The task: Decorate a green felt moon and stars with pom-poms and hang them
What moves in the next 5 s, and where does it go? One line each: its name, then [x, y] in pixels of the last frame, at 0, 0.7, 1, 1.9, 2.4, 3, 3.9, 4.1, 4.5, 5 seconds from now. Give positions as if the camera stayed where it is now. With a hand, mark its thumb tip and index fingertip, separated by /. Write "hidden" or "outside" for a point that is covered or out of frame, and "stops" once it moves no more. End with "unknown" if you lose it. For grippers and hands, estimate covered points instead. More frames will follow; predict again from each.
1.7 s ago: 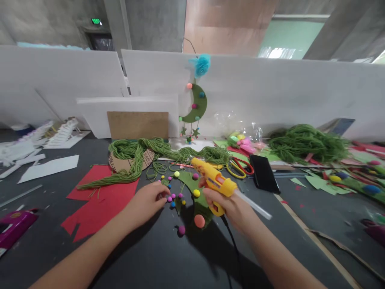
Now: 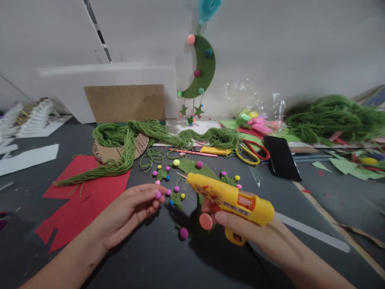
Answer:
yellow hot glue gun: [232, 201] [229, 200] [221, 211] [221, 210] [216, 214] [217, 214] [235, 197] [240, 186] [239, 190] [237, 191]
small purple pom-pom: [158, 195] [161, 197] [158, 196] [159, 192] [162, 195] [163, 197] [168, 201] [179, 208] [181, 207] [182, 206]
left hand: [161, 193]/[165, 188] [163, 196]/[164, 192] [161, 193]/[163, 194] [158, 192]/[163, 184] [161, 194]/[165, 189] [161, 198]/[164, 192] [171, 202]/[169, 199] [178, 210]/[182, 209] [178, 209]/[182, 207] [179, 210]/[183, 206]
right hand: [212, 210]/[204, 212] [211, 209]/[204, 210] [206, 221]/[199, 224] [205, 220]/[201, 229] [201, 220]/[189, 223] [200, 219]/[191, 226] [212, 198]/[208, 203] [220, 187]/[216, 200] [220, 193]/[220, 205] [219, 194]/[212, 200]

